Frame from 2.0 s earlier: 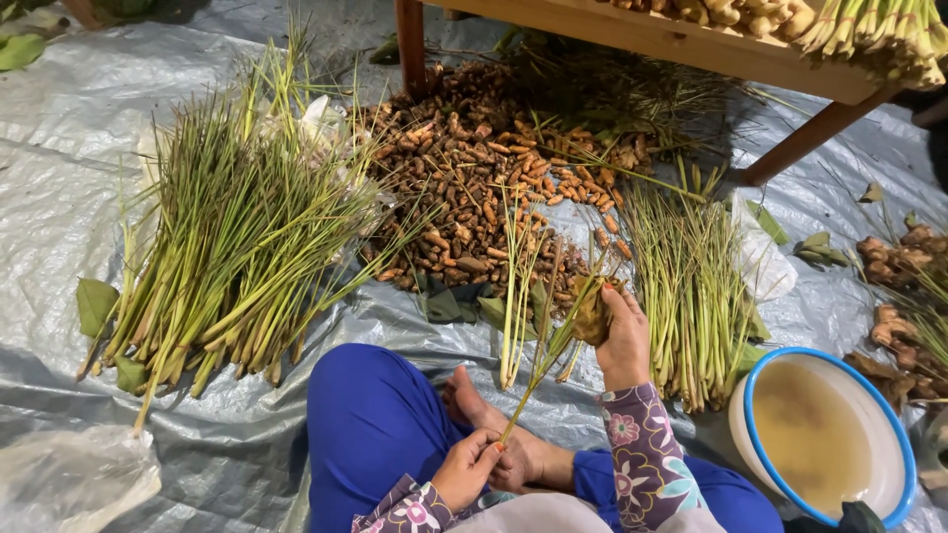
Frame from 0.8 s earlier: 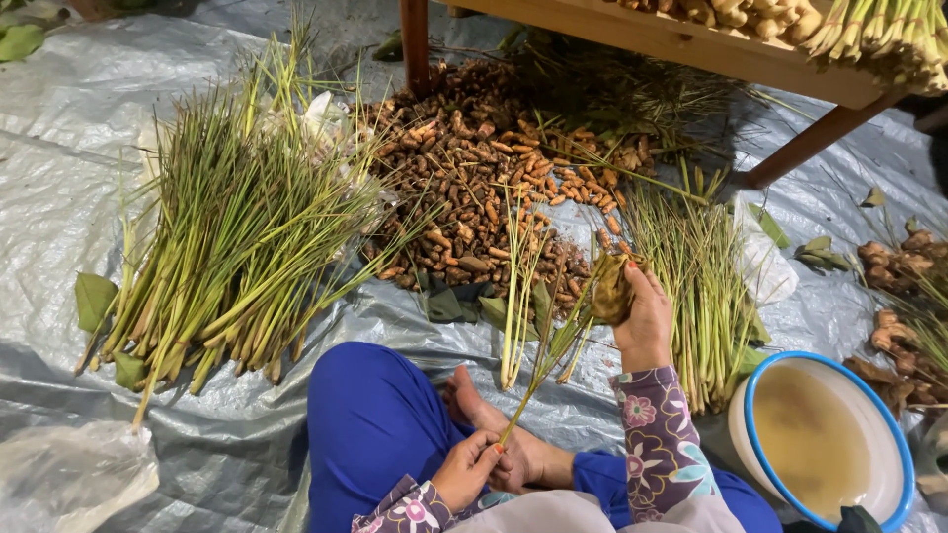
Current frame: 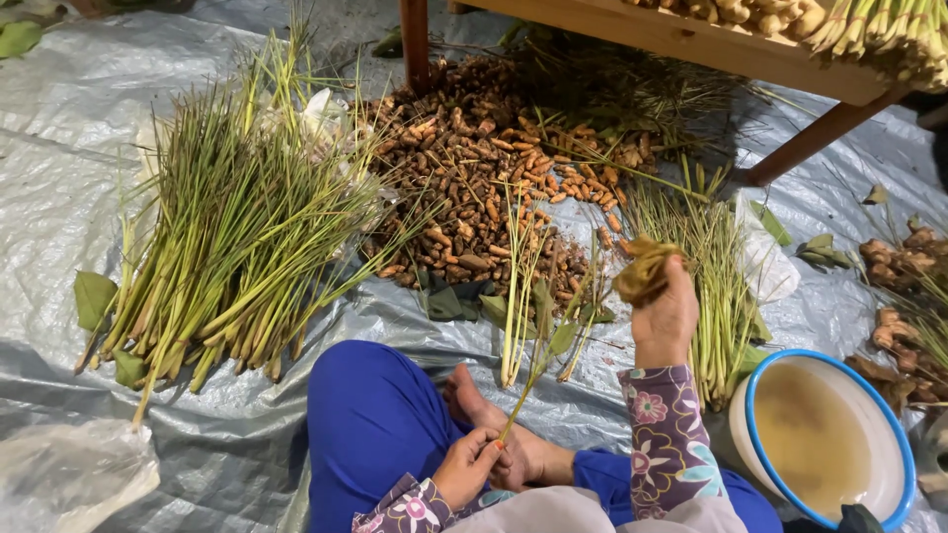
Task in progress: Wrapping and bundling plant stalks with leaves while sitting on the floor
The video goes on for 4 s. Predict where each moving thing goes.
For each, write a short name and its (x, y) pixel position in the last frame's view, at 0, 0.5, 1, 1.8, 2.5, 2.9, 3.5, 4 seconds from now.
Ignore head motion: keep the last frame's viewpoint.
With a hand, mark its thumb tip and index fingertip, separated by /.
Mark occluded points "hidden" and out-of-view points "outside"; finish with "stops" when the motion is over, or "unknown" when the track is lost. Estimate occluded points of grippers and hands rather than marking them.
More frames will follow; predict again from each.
crumpled yellow-brown rag: (644, 271) (602, 346) (527, 382) (534, 380) (535, 375) (541, 367) (561, 352) (580, 344)
leafy lemongrass stalk: (541, 364) (540, 348) (550, 333) (555, 345) (552, 346) (550, 349) (552, 354) (549, 361)
left hand: (500, 443)/(505, 446) (514, 416)/(504, 420) (519, 415)/(513, 414) (526, 423)/(515, 429) (523, 424)/(515, 434) (522, 428)/(514, 435) (519, 436)/(510, 441) (515, 440)/(505, 447)
right hand: (674, 260)/(668, 250) (630, 335)/(607, 316) (535, 376)/(525, 363) (548, 358)/(545, 363) (549, 352)/(544, 356) (557, 346)/(552, 351) (575, 332)/(569, 337) (592, 320)/(586, 326)

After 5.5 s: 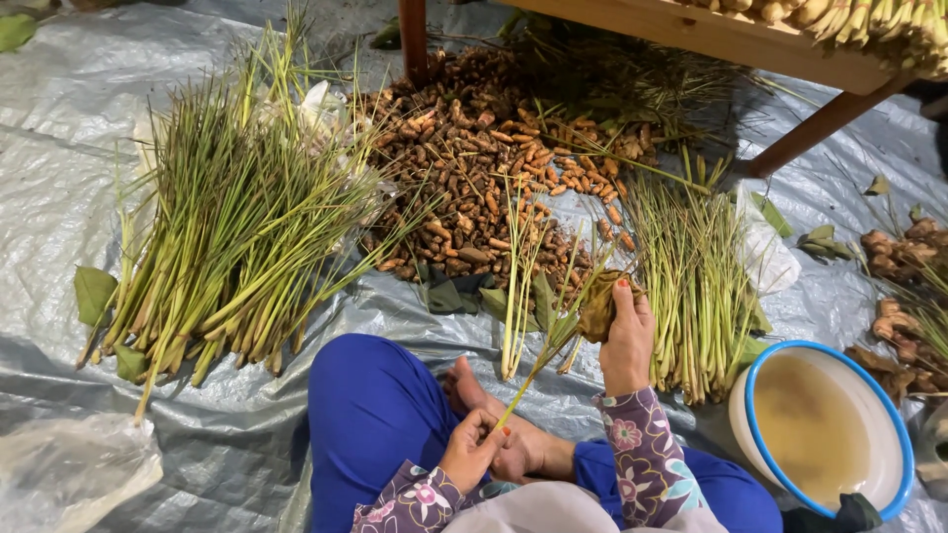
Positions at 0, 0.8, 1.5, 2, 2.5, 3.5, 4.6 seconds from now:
crumpled yellow-brown rag: (598, 305) (621, 286) (650, 285) (520, 363) (526, 374) (552, 354) (529, 382)
leafy lemongrass stalk: (547, 354) (544, 352) (512, 315) (549, 300) (554, 317) (565, 337) (544, 319)
left hand: (507, 428)/(499, 435) (504, 425)/(494, 431) (488, 400)/(488, 405) (520, 383)/(523, 362) (518, 402)/(524, 399) (529, 429)/(528, 428) (526, 405)/(529, 399)
right hand: (618, 284)/(614, 289) (642, 265)/(638, 267) (689, 272)/(661, 259) (522, 368)/(512, 358) (528, 362)/(524, 370) (554, 343)/(547, 349) (533, 375)/(526, 384)

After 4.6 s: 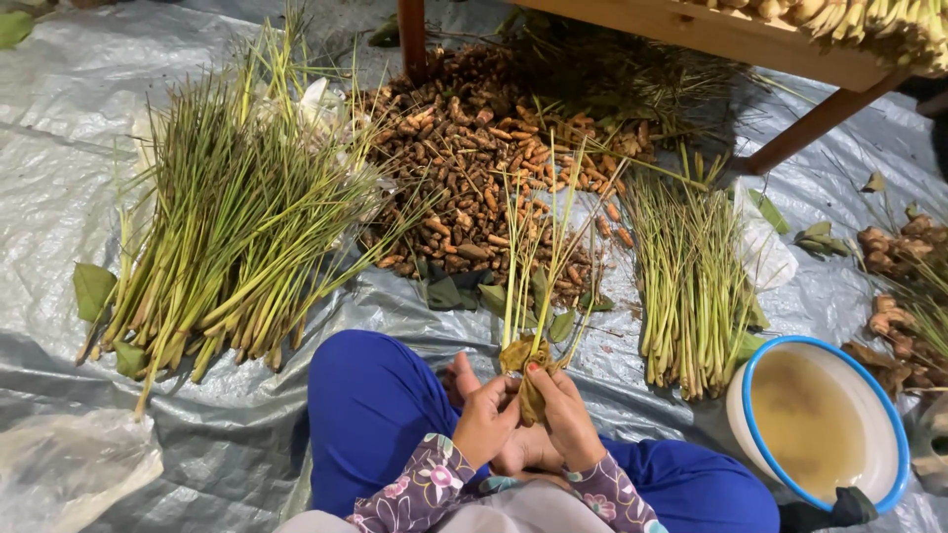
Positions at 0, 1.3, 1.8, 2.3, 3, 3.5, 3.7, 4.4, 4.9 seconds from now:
crumpled yellow-brown rag: (529, 375) (540, 361) (556, 349) (564, 339) (568, 334) (573, 331) (575, 328) (584, 320) (592, 313)
leafy lemongrass stalk: (544, 312) (549, 348) (555, 356) (559, 360) stops
left hand: (525, 397)/(529, 392) (536, 404)/(546, 402) (536, 414)/(542, 415) (533, 427)/(542, 430) (521, 439)/(533, 438) (519, 442)/(528, 444) (513, 444)/(524, 441) stops
right hand: (533, 368)/(526, 377) (549, 341)/(539, 348) (563, 334)/(551, 332) (574, 323)/(563, 321) (578, 316)/(570, 315) (585, 313)/(574, 311) (588, 311)/(578, 309) (598, 306)/(586, 305) (606, 297)/(595, 294)

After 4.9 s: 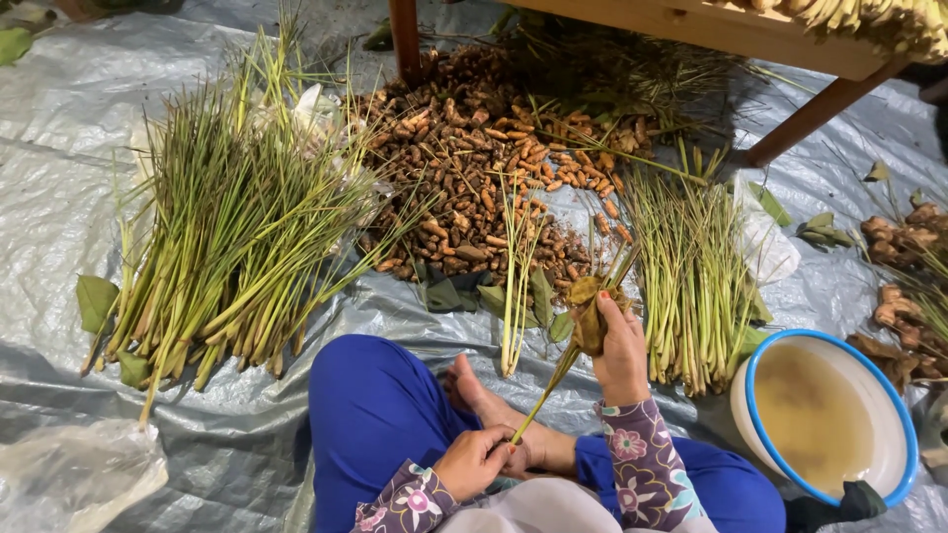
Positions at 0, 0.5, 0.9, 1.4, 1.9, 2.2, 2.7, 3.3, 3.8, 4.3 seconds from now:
crumpled yellow-brown rag: (590, 312) (599, 302) (608, 294) (615, 286) (624, 277) (642, 271) (669, 315) (602, 405) (596, 397) (599, 398)
leafy lemongrass stalk: (564, 363) (564, 364) (567, 367) (567, 366) (566, 363) (566, 362) (515, 311) (517, 282) stops
left hand: (510, 448)/(519, 445) (510, 449)/(521, 445) (512, 452)/(521, 447) (512, 448)/(521, 448) (511, 447)/(517, 447) (508, 443)/(518, 440) (508, 376)/(510, 369) (518, 334)/(514, 333) (578, 325)/(573, 327) (652, 341)/(642, 342)
right hand: (603, 296)/(592, 294) (611, 285)/(601, 281) (622, 277)/(611, 275) (628, 270)/(617, 268) (637, 260)/(627, 257) (656, 257)/(649, 246) (679, 308)/(675, 304) (607, 401)/(590, 400) (602, 393)/(601, 394) (592, 394)/(590, 396)

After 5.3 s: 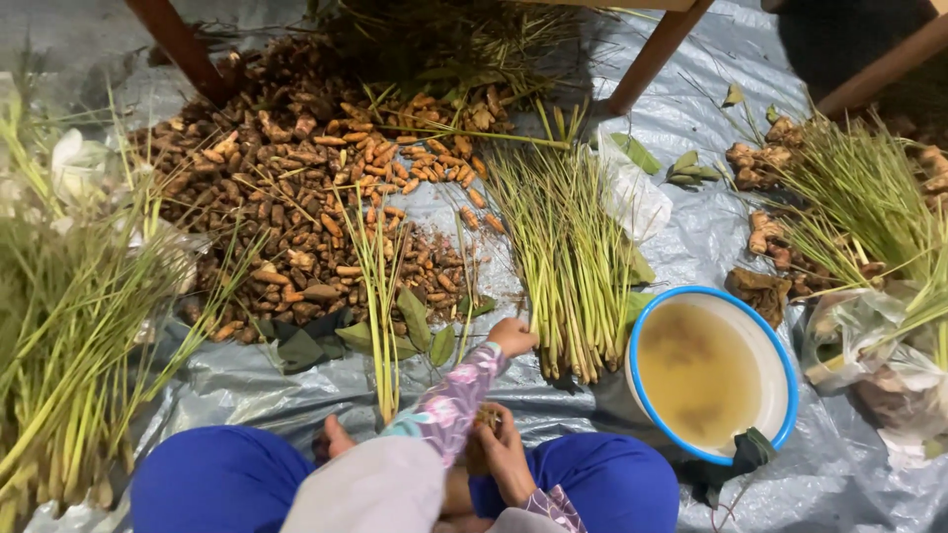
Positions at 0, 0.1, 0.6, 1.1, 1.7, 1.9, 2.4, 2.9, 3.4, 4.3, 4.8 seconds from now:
crumpled yellow-brown rag: (487, 425) (481, 425) (451, 433) (377, 444) (360, 462) (368, 472) (364, 471) (368, 468) (374, 448) (375, 449) (363, 459)
long pale lemongrass stalk: (530, 266) (526, 282) (446, 344) (392, 310) (353, 319) (378, 288) (386, 298) (386, 308) (387, 324) (392, 360) (384, 376)
left hand: (537, 341)/(528, 345) (518, 349)/(515, 356) (427, 448)/(433, 441) (386, 486)/(390, 478) (365, 487)/(373, 464) (365, 491)/(366, 487) (375, 508)/(363, 500) (372, 504)/(376, 508) (377, 530)/(381, 526) (383, 528)/(386, 529) (377, 501)/(388, 500)
right hand: (479, 425)/(483, 407) (486, 423)/(490, 408) (465, 423)/(450, 408) (385, 465)/(380, 450) (366, 486)/(363, 453) (365, 478)/(362, 457) (365, 463)/(366, 468) (370, 458)/(368, 458) (379, 436)/(370, 433) (377, 437)/(371, 431) (364, 444)/(355, 446)

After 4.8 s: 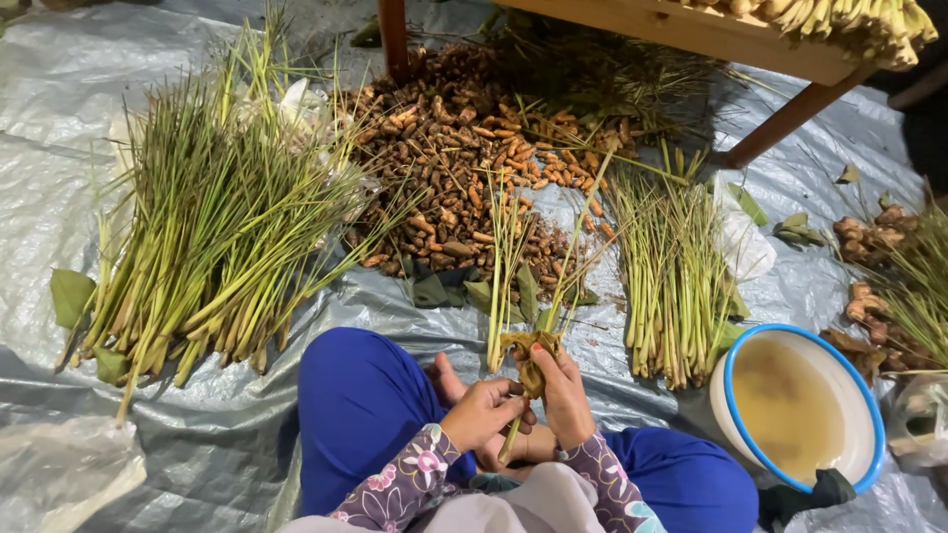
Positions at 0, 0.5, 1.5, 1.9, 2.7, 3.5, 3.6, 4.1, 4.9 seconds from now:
crumpled yellow-brown rag: (530, 360) (537, 350) (537, 346) (536, 345) (540, 337) (542, 330) (539, 332) (546, 328) (554, 325)
long pale lemongrass stalk: (558, 301) (556, 320) (547, 339) (545, 343) (544, 344) (538, 351) (536, 351) (537, 359) (530, 368)
left hand: (528, 400)/(535, 403) (525, 418)/(525, 421) (528, 407)/(520, 419) (523, 410)/(517, 420) (519, 418)/(516, 427) (523, 387)/(526, 395) (524, 388)/(526, 397) (516, 404)/(525, 411) (501, 418)/(509, 425)
right hand: (536, 347)/(524, 349) (542, 337)/(532, 336) (541, 334)/(532, 332) (541, 332)/(531, 331) (547, 326)/(537, 322) (544, 328)/(531, 316) (546, 327)/(533, 319) (553, 321)/(544, 315) (561, 317)/(551, 313)

